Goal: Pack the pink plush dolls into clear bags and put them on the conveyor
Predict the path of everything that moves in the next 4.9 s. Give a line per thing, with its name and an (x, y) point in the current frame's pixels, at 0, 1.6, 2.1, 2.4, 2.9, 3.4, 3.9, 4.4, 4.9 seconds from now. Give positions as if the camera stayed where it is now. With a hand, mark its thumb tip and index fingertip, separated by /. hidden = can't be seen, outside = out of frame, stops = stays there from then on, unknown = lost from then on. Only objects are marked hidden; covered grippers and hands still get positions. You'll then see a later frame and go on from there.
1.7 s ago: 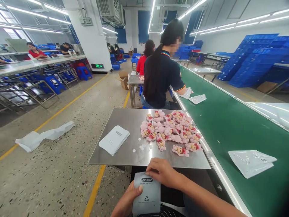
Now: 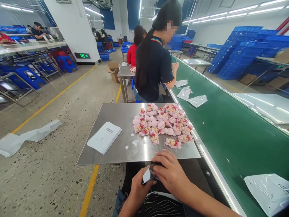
white plastic pouch: (149, 175) (175, 177) (223, 187) (282, 200) (282, 200) hidden hidden hidden hidden
white plastic pouch: (105, 137) (105, 137) (105, 137) (104, 134) (103, 135) (111, 149) (133, 176) (130, 171) (131, 171)
left hand: (154, 180)/(153, 171) (179, 182)/(176, 169) (124, 137)/(115, 128) (112, 136)/(111, 130) (109, 138)/(110, 133) (109, 160)/(114, 149) (132, 174)/(136, 173) (129, 167)/(132, 165) (130, 167)/(133, 164)
right hand: (155, 171)/(152, 172) (180, 185)/(175, 174) unknown

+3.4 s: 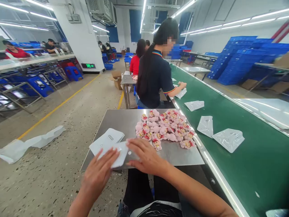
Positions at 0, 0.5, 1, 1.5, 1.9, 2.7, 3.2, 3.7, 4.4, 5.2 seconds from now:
white plastic pouch: (115, 154) (135, 183) (133, 177) (134, 178) (135, 178) (152, 181) (171, 180) (174, 174) (185, 183) (277, 197)
left hand: (113, 165)/(118, 154) (135, 181)/(139, 180) (131, 173)/(135, 172) (133, 173)/(136, 171) (134, 175)/(138, 173) (154, 182)/(152, 188) (176, 189)/(174, 186) (181, 184)/(176, 183) (196, 196)/(190, 181) (116, 144)/(115, 138)
right hand: (131, 161)/(128, 149) (142, 161)/(141, 155) (154, 164)/(151, 155) (150, 151)/(150, 153) (153, 163)/(151, 153) (165, 167)/(161, 166) (182, 178)/(177, 178) (190, 146)/(192, 147) (194, 182)/(194, 187) unknown

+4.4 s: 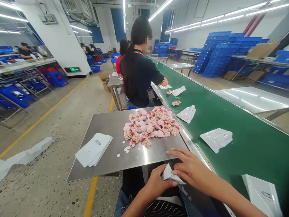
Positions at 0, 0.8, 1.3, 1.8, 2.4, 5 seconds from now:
white plastic pouch: (172, 175) (242, 172) hidden hidden hidden hidden
white plastic pouch: (93, 149) (93, 147) (121, 175) (125, 182) (139, 174) outside
left hand: (178, 185)/(175, 172) (103, 149)/(102, 142) (114, 185)/(121, 170) (124, 176)/(129, 175) (141, 176)/(141, 178) (101, 151)/(99, 143)

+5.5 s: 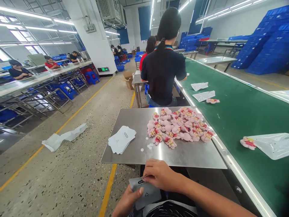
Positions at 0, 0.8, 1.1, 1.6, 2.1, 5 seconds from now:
white plastic pouch: (144, 192) (149, 174) (169, 175) (193, 184) (210, 186) outside
white plastic pouch: (122, 139) (122, 139) (122, 139) (122, 139) (122, 139) (156, 192)
pink plush doll: (248, 143) (248, 143) (248, 143) outside (270, 178) hidden
left hand: (141, 185)/(146, 177) (152, 177)/(152, 173) (174, 179)/(172, 172) (201, 192)/(198, 186) (222, 198)/(217, 189) (145, 185)/(151, 179)
right hand: (145, 175)/(146, 175) (161, 162)/(159, 162) (174, 171)/(175, 172) outside (253, 168)/(251, 160) (208, 151)/(207, 145)

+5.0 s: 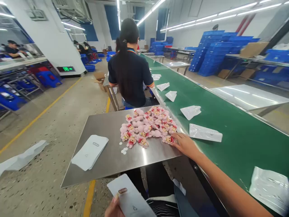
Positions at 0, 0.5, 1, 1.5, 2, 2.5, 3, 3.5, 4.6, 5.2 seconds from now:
white plastic pouch: (130, 198) (112, 194) (114, 185) (139, 175) (150, 168) (163, 171) (179, 165) (232, 159) hidden hidden
white plastic pouch: (90, 151) (90, 151) (90, 151) (90, 151) (90, 151) (90, 151) (90, 151) (88, 148) (114, 189) (111, 183)
pink plush doll: (168, 139) (165, 139) (165, 139) (165, 139) (166, 139) (168, 174) hidden hidden hidden hidden
left hand: (117, 195)/(125, 186) (106, 192)/(108, 187) (112, 182)/(114, 178) (145, 180)/(144, 174) (155, 175)/(152, 173) (168, 182)/(166, 168) (163, 179)/(158, 153) (98, 152)/(94, 145) (112, 186)/(119, 187) (111, 183)/(117, 183)
right hand: (172, 142)/(171, 137) (126, 173)/(123, 156) (134, 168)/(129, 168) (139, 170)/(140, 170) (172, 136)/(172, 137) (168, 164)/(166, 162) (188, 162)/(182, 164) (217, 124)/(222, 123) (122, 159)/(122, 149) (131, 170)/(128, 160)

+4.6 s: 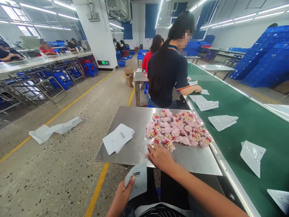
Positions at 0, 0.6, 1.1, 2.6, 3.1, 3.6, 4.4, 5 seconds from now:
white plastic pouch: (137, 180) (136, 174) (163, 175) (182, 183) outside outside hidden hidden
white plastic pouch: (118, 138) (118, 138) (118, 138) (118, 138) (118, 138) (119, 137) (129, 182) (158, 180)
left hand: (136, 177)/(139, 179) (136, 174)/(139, 176) (163, 182)/(161, 178) (182, 190)/(180, 179) (164, 166)/(164, 152) (126, 142)/(125, 134) (128, 176)/(130, 174) (162, 185)/(159, 182)
right hand: (147, 155)/(148, 145) (154, 169)/(152, 158) (171, 166)/(168, 167) (181, 195)/(179, 189) outside (221, 171)/(215, 163) (143, 167)/(142, 153) (164, 173)/(163, 173)

